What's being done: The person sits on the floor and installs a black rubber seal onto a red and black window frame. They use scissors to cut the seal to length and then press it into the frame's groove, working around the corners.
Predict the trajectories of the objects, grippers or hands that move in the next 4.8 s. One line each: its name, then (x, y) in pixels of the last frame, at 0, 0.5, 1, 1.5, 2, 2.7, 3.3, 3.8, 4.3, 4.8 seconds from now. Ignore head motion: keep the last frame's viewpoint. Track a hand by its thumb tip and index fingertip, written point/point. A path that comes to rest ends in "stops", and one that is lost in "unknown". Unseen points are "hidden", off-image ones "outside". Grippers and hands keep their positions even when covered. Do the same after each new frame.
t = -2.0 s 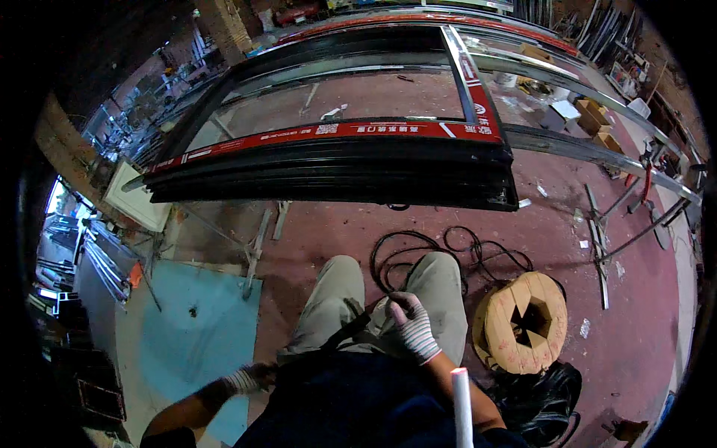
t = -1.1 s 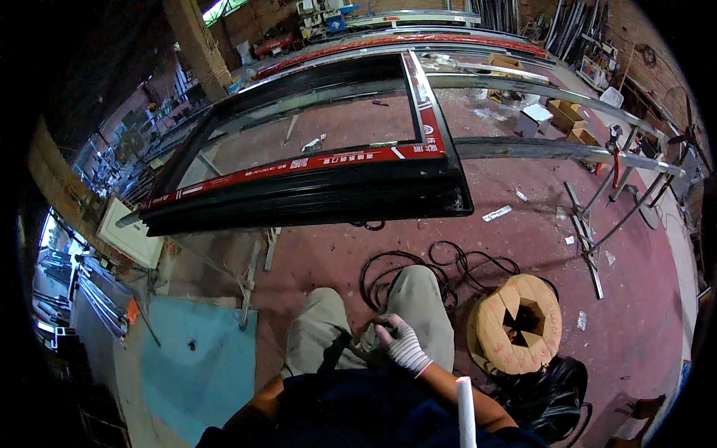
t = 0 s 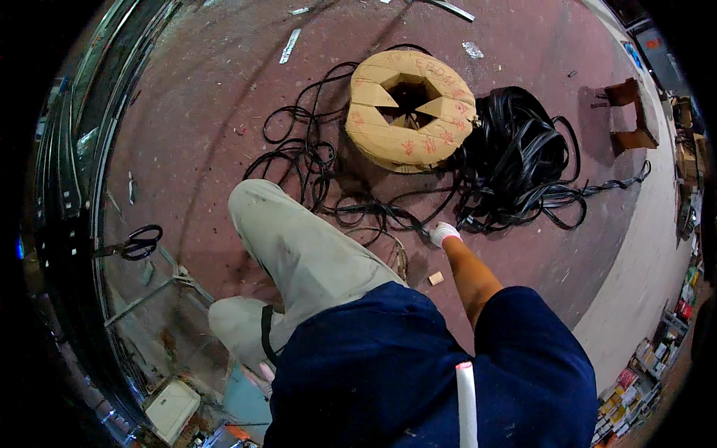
black rubber seal strip: (426, 230) (377, 208) (350, 209) (372, 192) (342, 157) (294, 84) (327, 27) (442, 14) (508, 122) (374, 57)
left hand: (253, 362)/(248, 355) (259, 372)/(248, 369) (270, 376)/(256, 373) (261, 349)/(240, 341) (354, 151)/(340, 93) (268, 94)/(291, 33) (201, 54)/outside (176, 43)/(176, 14) (281, 7)/outside (414, 123)/(433, 53)
right hand: (430, 231)/(438, 228) (381, 219)/(385, 207) (354, 207)/(359, 206) (375, 188)/(368, 185) (411, 154)/(375, 151) (411, 154)/(416, 110) (509, 158)/(505, 129) (654, 196)/(652, 187) unknown

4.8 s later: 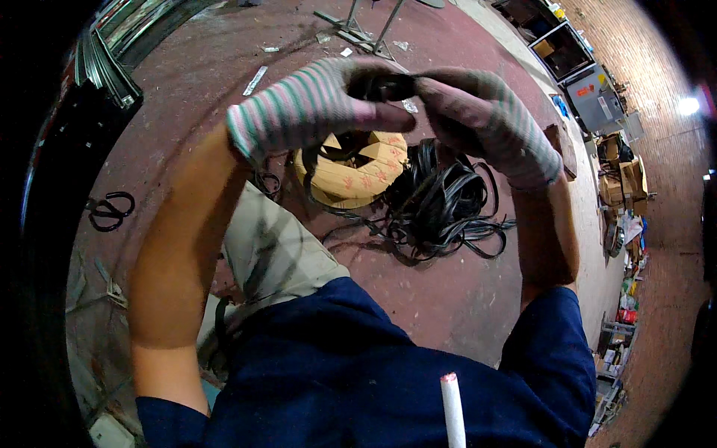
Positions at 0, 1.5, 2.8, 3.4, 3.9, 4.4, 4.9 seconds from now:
black rubber seal strip: (394, 86) (401, 92) (350, 135) (250, 210) (226, 230) (205, 226) (187, 232)
left hand: (403, 120)/(410, 92) (217, 78)/(213, 82) (223, 226)/(247, 229) (161, 191)/(168, 179) (190, 233)/(178, 219) (186, 252)/(194, 256) (171, 257)/(181, 258)
right hand: (427, 89)/(408, 100) (541, 75)/(540, 72) (468, 50)/(463, 52) (333, 220)/(327, 217) (266, 232)/(265, 224) (240, 201)/(238, 202) (207, 220)/(206, 209)

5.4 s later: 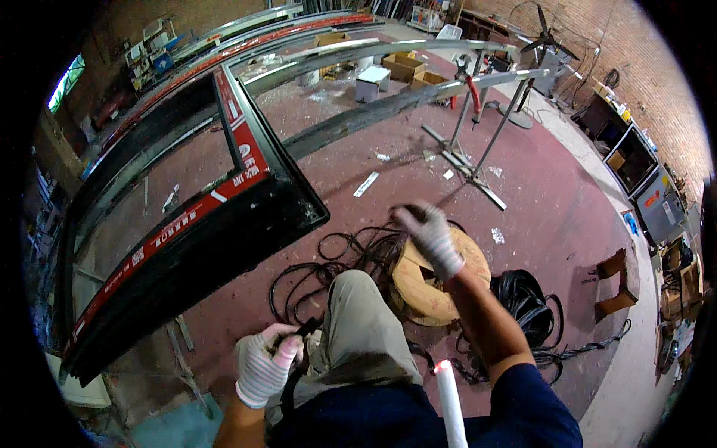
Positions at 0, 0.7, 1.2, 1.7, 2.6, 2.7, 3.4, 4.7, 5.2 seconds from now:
black rubber seal strip: (307, 328) (284, 356) hidden hidden (263, 359) (263, 359) (255, 363) (244, 374) (246, 374)
left hand: (297, 338)/(297, 340) (268, 357)/(273, 357) (270, 354)/(274, 346) (262, 355)/(267, 347) (255, 367)/(263, 365) (257, 368)/(263, 365) (253, 370)/(260, 369) stops
right hand: (397, 212)/(397, 210) (286, 257)/(288, 261) (277, 233)/(275, 226) (285, 270)/(275, 266) (340, 388)/(343, 381) (341, 388)/(342, 383) (340, 394)/(347, 377) (356, 397)/(355, 384) (344, 400)/(356, 384)

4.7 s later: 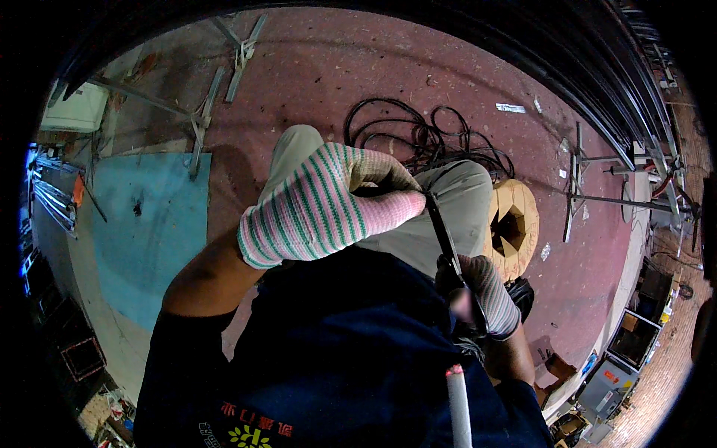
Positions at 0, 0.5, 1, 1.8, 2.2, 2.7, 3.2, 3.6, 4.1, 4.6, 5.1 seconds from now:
black rubber seal strip: (387, 190) (388, 192) (394, 191) (437, 208) (414, 200) (411, 202) (408, 203) (414, 204) (437, 218) (470, 215) (474, 231)
black scissors: (451, 258) (451, 258) (451, 261) (458, 260) (462, 264) (458, 265) (456, 266) (453, 270) (460, 260) (472, 257) (481, 283)
left hand: (420, 204)/(413, 205) (419, 207)/(415, 206) (420, 207)/(415, 204) (431, 217)/(424, 211) (439, 217)/(433, 215) (436, 219)/(430, 215) (434, 220)/(428, 216) (432, 223)/(427, 217) (433, 227)/(427, 221) (459, 226)/(473, 207) (473, 247)/(469, 236)
right hand: (440, 298)/(445, 282) (438, 298)/(447, 283) (435, 301)/(448, 288) (452, 301)/(446, 284) (460, 308)/(452, 285) (456, 306)/(451, 288) (446, 300)/(453, 293) (437, 307)/(451, 297) (455, 305)/(444, 288) (453, 300)/(449, 280) (487, 333)/(464, 298)

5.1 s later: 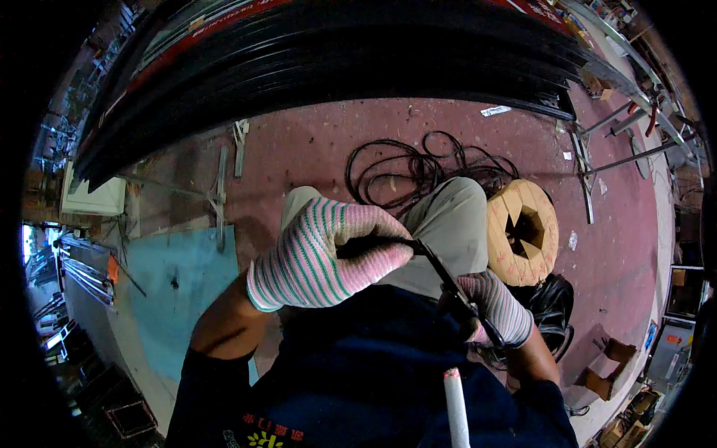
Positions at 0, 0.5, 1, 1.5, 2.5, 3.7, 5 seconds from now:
black rubber seal strip: (403, 243) (395, 243) (395, 242) (407, 243) (345, 229) (343, 166) (347, 150)
black scissors: (455, 290) (458, 292) (455, 294) (457, 270) hidden hidden hidden
left hand: (402, 257)/(404, 249) (400, 260)/(400, 253) (402, 257)/(402, 251) (403, 254)/(404, 247) (349, 238)/(354, 233) (521, 34)/(511, 12) (530, 36)/(503, 2)
right hand: (460, 336)/(450, 308) (457, 333)/(453, 308) (447, 332)/(452, 311) (443, 301)/(445, 299) (394, 133)/(395, 121) (339, 210)/(331, 177) (354, 209)/(345, 178)

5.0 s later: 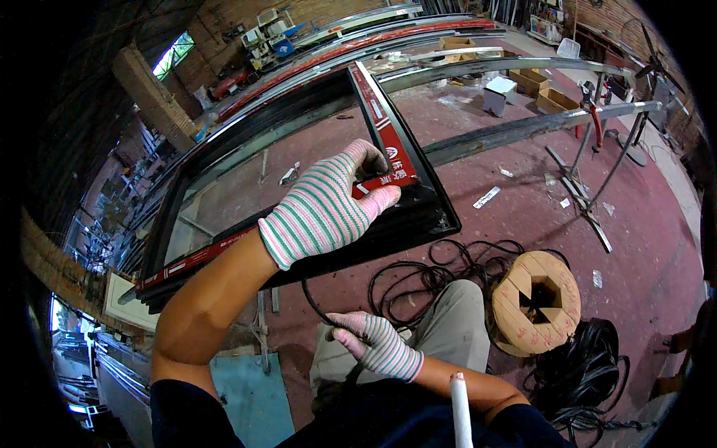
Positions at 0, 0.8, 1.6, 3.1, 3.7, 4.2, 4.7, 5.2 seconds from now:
black rubber seal strip: (314, 306) (319, 298) (318, 287) (343, 276) (406, 310) (320, 306) (323, 321) (345, 336)
left hand: (396, 194)/(378, 172) (384, 198)/(391, 150) (389, 201)/(392, 154) (377, 187)/(390, 163) (348, 321)/(348, 325) (316, 323)/(328, 325) (310, 330)/(321, 325) (337, 341)/(344, 338)
right hand: (336, 334)/(330, 316) (345, 326)/(339, 307) (356, 315)/(347, 300) (342, 315)/(349, 307) (385, 360)/(380, 349) (373, 297)/(374, 279) (376, 256)/(382, 250) (397, 354)/(402, 352)

